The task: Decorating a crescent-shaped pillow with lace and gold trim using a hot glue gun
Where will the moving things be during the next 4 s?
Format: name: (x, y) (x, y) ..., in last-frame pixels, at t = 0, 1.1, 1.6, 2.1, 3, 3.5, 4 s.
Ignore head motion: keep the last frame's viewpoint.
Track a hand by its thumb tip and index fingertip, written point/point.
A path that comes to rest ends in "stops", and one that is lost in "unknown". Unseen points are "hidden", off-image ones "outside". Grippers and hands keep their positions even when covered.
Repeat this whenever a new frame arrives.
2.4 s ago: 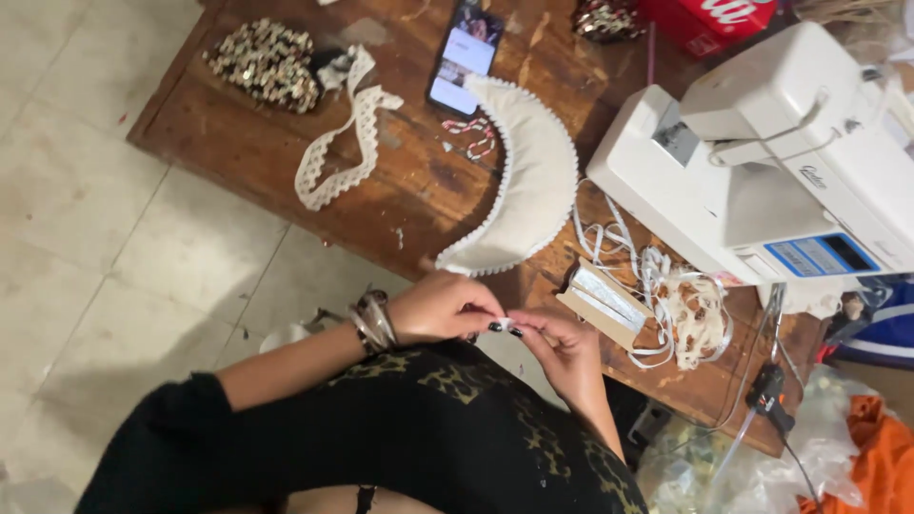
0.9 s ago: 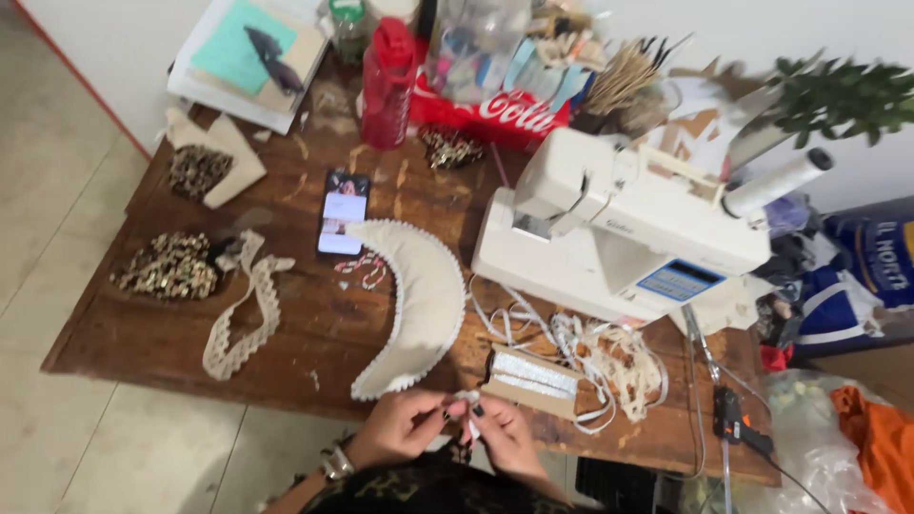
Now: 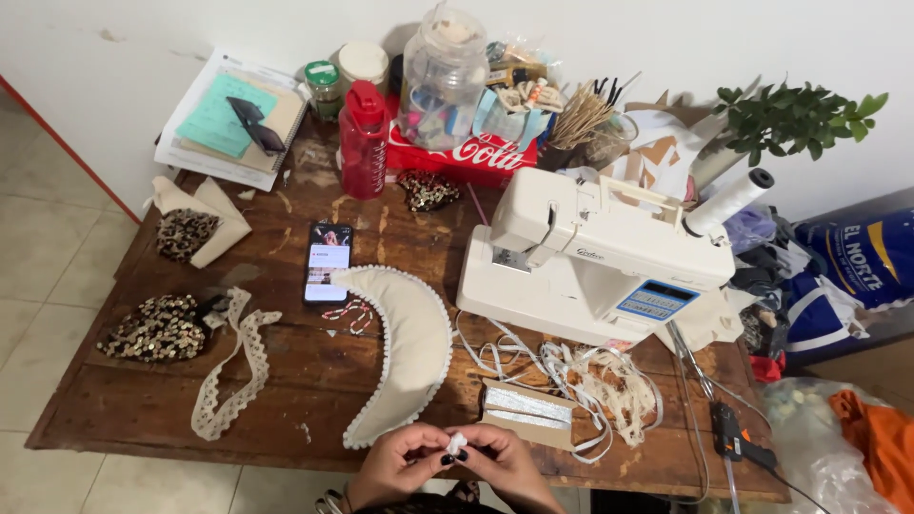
small white pom-pom trim scrap: (457, 445) (510, 438) (666, 392) (730, 389) (666, 356) stops
left hand: (448, 458)/(450, 444) (503, 429)/(501, 434) unknown
right hand: (457, 451)/(447, 436) (516, 441)/(511, 430) (675, 398)/(669, 391) (746, 392)/(734, 383) (707, 228)/(700, 212) (687, 169)/(685, 164) (648, 220)/(635, 211)

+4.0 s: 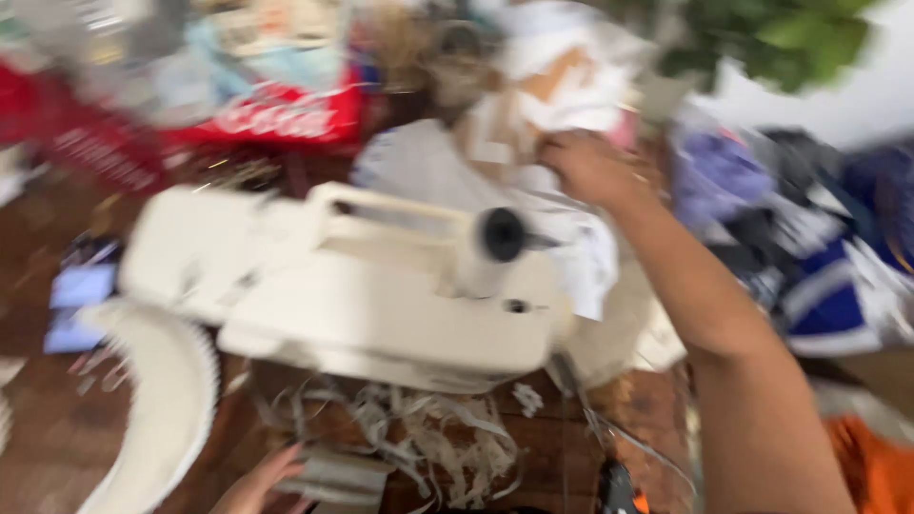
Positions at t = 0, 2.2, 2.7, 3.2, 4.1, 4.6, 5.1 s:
gold and white braided trim: hidden outside outside (401, 449) (103, 482) (132, 453) (137, 449)
left hand: outside/(301, 455) outside outside outside (103, 507)/(136, 474) (115, 483)/(127, 492) (129, 478)/(141, 493)

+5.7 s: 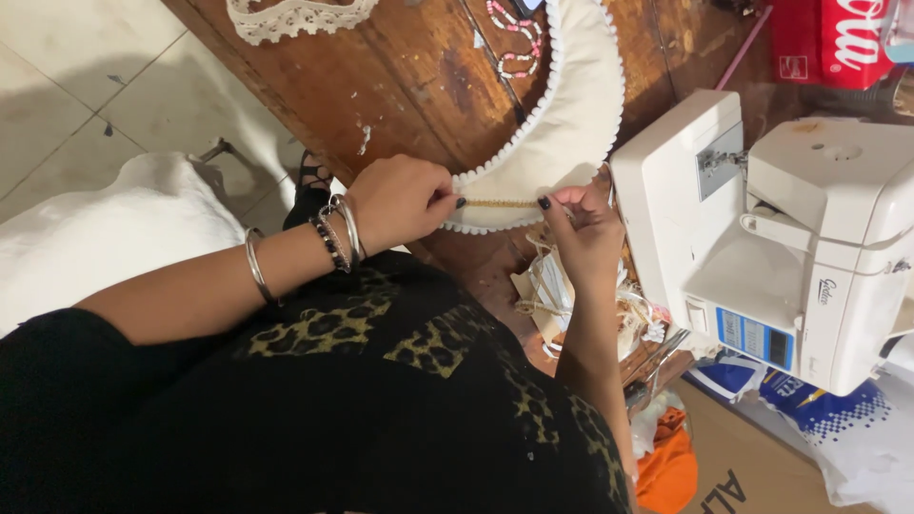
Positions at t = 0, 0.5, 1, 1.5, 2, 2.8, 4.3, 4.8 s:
gold and white braided trim: (501, 203) (498, 200) (480, 210) (477, 208) (531, 181) (528, 180) (542, 173) (564, 136)
left hand: (454, 203)/(441, 206) (448, 195)/(439, 193) (440, 191)/(426, 191) (437, 191)/(421, 191) (486, 162)/(472, 156) (490, 162)/(480, 160) (490, 175)/(479, 169) (511, 151)/(501, 142)
right hand: (543, 198)/(553, 198) (543, 200)/(553, 203) (512, 224)/(522, 226) (506, 223)/(516, 226) (568, 207)/(578, 210) (560, 192)/(569, 198) (595, 162)/(599, 160) (636, 124)/(641, 118)

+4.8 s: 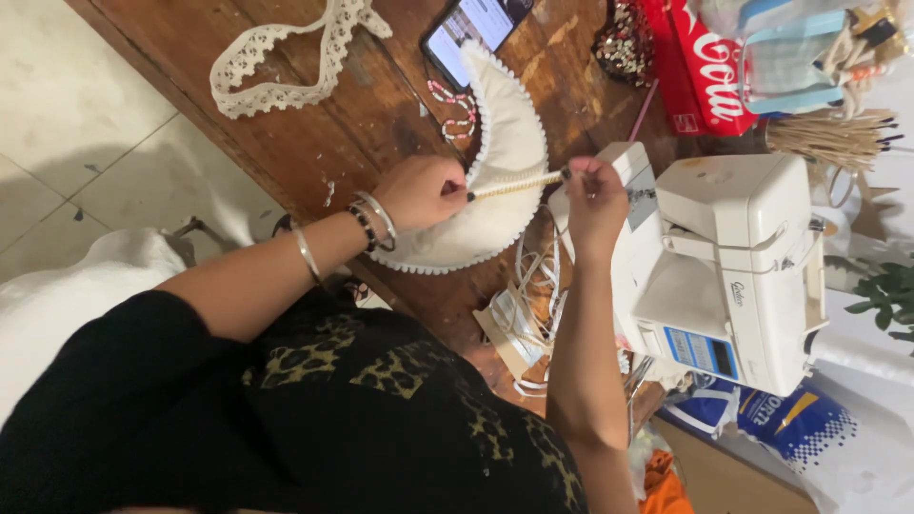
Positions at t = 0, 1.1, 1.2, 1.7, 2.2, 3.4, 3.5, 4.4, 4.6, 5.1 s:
gold and white braided trim: (514, 186) (520, 155) (519, 155) (518, 159) (508, 198) (503, 198) (503, 200) (592, 216) (583, 224) (466, 238)
cream crescent-shaped pillow: (506, 186) (506, 186) (506, 186) (506, 186) (506, 186) (506, 186) (506, 186) (620, 170) (619, 184) (491, 221)
left hand: (470, 200)/(462, 194) (491, 164)/(484, 168) (491, 166)/(484, 169) (489, 171)/(480, 173) (466, 212)/(455, 214) (467, 210)/(457, 205) (468, 211)/(459, 198) (522, 207)/(548, 164) (511, 200)/(545, 163) (412, 216)/(457, 188)
right hand: (572, 172)/(575, 167) (548, 130)/(550, 123) (546, 129)/(550, 122) (546, 132)/(549, 126) (554, 177)/(556, 169) (552, 175)/(549, 164) (553, 174)/(551, 160) (689, 178)/(708, 152) (681, 203)/(705, 178) (525, 238)/(529, 225)

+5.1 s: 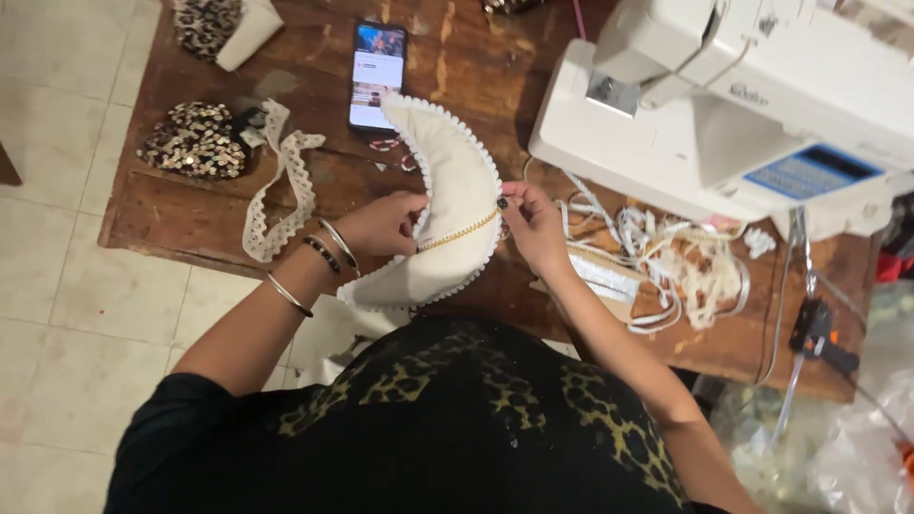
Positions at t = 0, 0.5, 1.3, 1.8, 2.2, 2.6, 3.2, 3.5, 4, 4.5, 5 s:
gold and white braided trim: (461, 233) (462, 227) (463, 224) (461, 225) (466, 223) (466, 228) (478, 203) (474, 208) (454, 225) stops
cream crescent-shaped pillow: (463, 207) (461, 214) (460, 201) (460, 201) (460, 201) (464, 204) (484, 133) (478, 147) (461, 209) (464, 215) (456, 185)
left hand: (409, 245)/(436, 199) (403, 236)/(417, 204) (407, 253)/(411, 225) (408, 261)/(421, 247) (427, 273)/(425, 248) (438, 308)/(427, 242) (418, 244)/(414, 209) (420, 247)/(410, 211) (418, 305)/(412, 238) (405, 301)/(396, 228) (388, 260)/(404, 250)
right hand: (505, 199)/(502, 186) (508, 199)/(513, 189) (525, 187)/(527, 174) (512, 202)/(499, 194) (514, 196)/(505, 189) (499, 193)/(498, 188) (528, 156)/(531, 123) (518, 159)/(521, 122) (490, 195)/(489, 189) (506, 195)/(496, 192) (505, 211)/(500, 189)

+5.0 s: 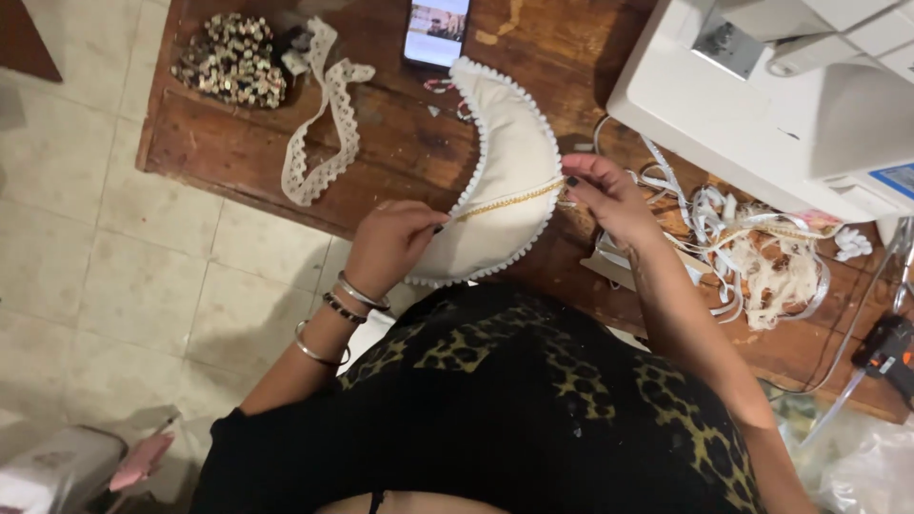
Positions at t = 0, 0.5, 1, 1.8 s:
gold and white braided trim: (506, 201) (512, 199) (557, 177) (571, 183)
left hand: (434, 228)/(451, 219) (447, 223)/(462, 217) (544, 180)/(545, 177) (563, 193)/(575, 188)
right hand: (566, 184)/(564, 158) (562, 180)/(567, 154) (558, 183)/(571, 154) (581, 191)/(596, 166)

